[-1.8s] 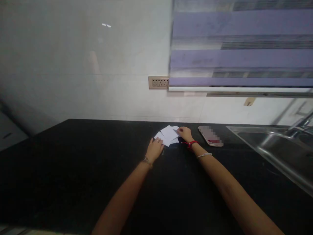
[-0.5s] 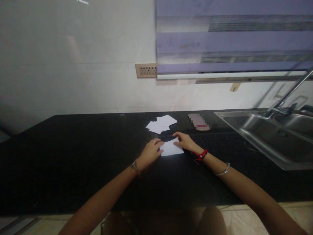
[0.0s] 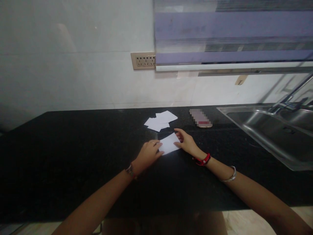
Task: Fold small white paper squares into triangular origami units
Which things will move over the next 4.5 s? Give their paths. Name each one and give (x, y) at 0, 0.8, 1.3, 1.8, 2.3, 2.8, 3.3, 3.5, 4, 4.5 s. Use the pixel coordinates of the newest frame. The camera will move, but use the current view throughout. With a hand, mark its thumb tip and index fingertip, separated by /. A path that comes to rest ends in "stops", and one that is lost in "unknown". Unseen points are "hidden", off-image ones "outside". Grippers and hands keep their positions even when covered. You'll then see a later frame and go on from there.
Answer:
small white paper sheet: (169, 144) (165, 145) (166, 147) (166, 147) (166, 147) (166, 147) (165, 147) stops
left hand: (163, 152)/(163, 145) (160, 149)/(159, 137) (160, 150)/(163, 145) (160, 151)/(162, 147) (161, 150)/(164, 144) (161, 150)/(165, 145) (158, 151)/(164, 145) (158, 148)/(163, 146) (160, 151)/(164, 143) (159, 152)/(162, 145)
right hand: (176, 143)/(174, 130) (172, 153)/(166, 148) (174, 154)/(167, 147) (176, 153)/(170, 151) (175, 154)/(170, 154) (173, 155)/(169, 155) (173, 153)/(168, 153) (172, 148)/(166, 146) (170, 151)/(165, 145) (169, 153)/(165, 146)

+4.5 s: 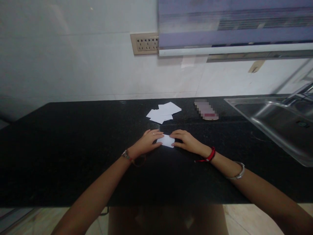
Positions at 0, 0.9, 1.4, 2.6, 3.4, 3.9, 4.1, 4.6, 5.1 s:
left hand: (161, 144)/(165, 137) (162, 143)/(164, 132) (163, 140)/(162, 131) (163, 139)/(162, 137) (166, 139)/(167, 140) (165, 138)/(165, 141) (164, 138)/(165, 140) (163, 141)/(166, 142) (161, 139)/(165, 137)
right hand: (172, 145)/(168, 138) (172, 138)/(169, 133) (173, 136)/(170, 132) (172, 137)/(170, 136) (172, 139)/(169, 140) (176, 139)/(175, 141) (180, 138)/(179, 140) (173, 139)/(172, 141) (176, 139)/(175, 137)

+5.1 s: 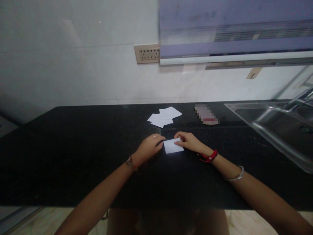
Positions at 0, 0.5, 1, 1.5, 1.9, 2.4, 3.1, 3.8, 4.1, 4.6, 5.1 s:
left hand: (162, 143)/(165, 141) (168, 151)/(171, 147) (167, 150)/(169, 145) (162, 144)/(163, 140) (164, 146)/(163, 135) (164, 146)/(166, 142) (164, 147)/(167, 142) (163, 148)/(165, 147) stops
right hand: (176, 142)/(175, 140) (177, 140)/(174, 136) (177, 144)/(175, 135) (176, 141)/(170, 140) (174, 144)/(169, 142) (174, 150)/(167, 150) (173, 152)/(166, 151) (175, 152)/(167, 152) (177, 152)/(166, 152) (180, 150)/(167, 149) (176, 149)/(167, 150)

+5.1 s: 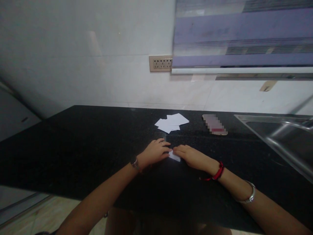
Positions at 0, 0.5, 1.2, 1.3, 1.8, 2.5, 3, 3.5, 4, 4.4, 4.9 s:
small white paper sheet: (174, 155) (175, 155) (175, 156) (175, 156) (176, 157) (175, 153) (174, 153) (176, 153) stops
left hand: (169, 155)/(172, 152) (169, 155)/(171, 151) (169, 155)/(172, 152) (169, 155)/(172, 151) (169, 155)/(172, 151) (170, 150)/(170, 150) (169, 150)/(169, 151) (172, 149)/(174, 150) (174, 153)/(175, 153) stops
right hand: (182, 156)/(173, 156) (188, 157)/(178, 158) (189, 159)/(183, 161) (189, 160)/(183, 162) (184, 158)/(180, 156) (179, 157)/(177, 155) (176, 159)/(178, 158) (177, 152)/(177, 149) (185, 149)/(182, 146) (185, 150)/(181, 149) (183, 151)/(179, 150)

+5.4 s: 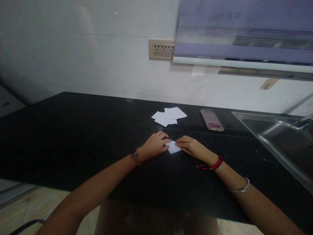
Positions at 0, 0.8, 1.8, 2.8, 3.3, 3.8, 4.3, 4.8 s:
left hand: (169, 147)/(172, 142) (169, 146)/(173, 142) (168, 144)/(173, 142) (168, 144)/(163, 143) (168, 144)/(169, 139) (168, 146)/(173, 144) (167, 147)/(172, 145) (169, 147)/(167, 137)
right hand: (180, 147)/(174, 147) (179, 148)/(174, 148) (189, 148)/(186, 151) (178, 147)/(177, 150) (177, 147)/(177, 149) (178, 149)/(176, 149) (184, 157)/(183, 157) (178, 149)/(174, 147)

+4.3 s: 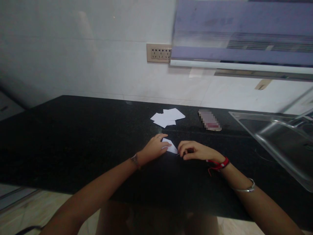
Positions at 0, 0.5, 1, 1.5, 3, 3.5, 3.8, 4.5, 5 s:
left hand: (166, 148)/(171, 146) (168, 148)/(166, 138) (167, 145)/(166, 141) (165, 144)/(169, 138) (168, 148)/(170, 147) (167, 150)/(169, 148) (166, 152)/(164, 151) (166, 148)/(164, 149) (167, 148)/(168, 148)
right hand: (182, 157)/(182, 157) (177, 149)/(172, 148) (176, 149)/(172, 148) (176, 150)/(172, 147) (177, 150)/(171, 147) (176, 149)/(171, 146) (176, 149)/(172, 146) (175, 153)/(170, 147) (176, 152)/(171, 147)

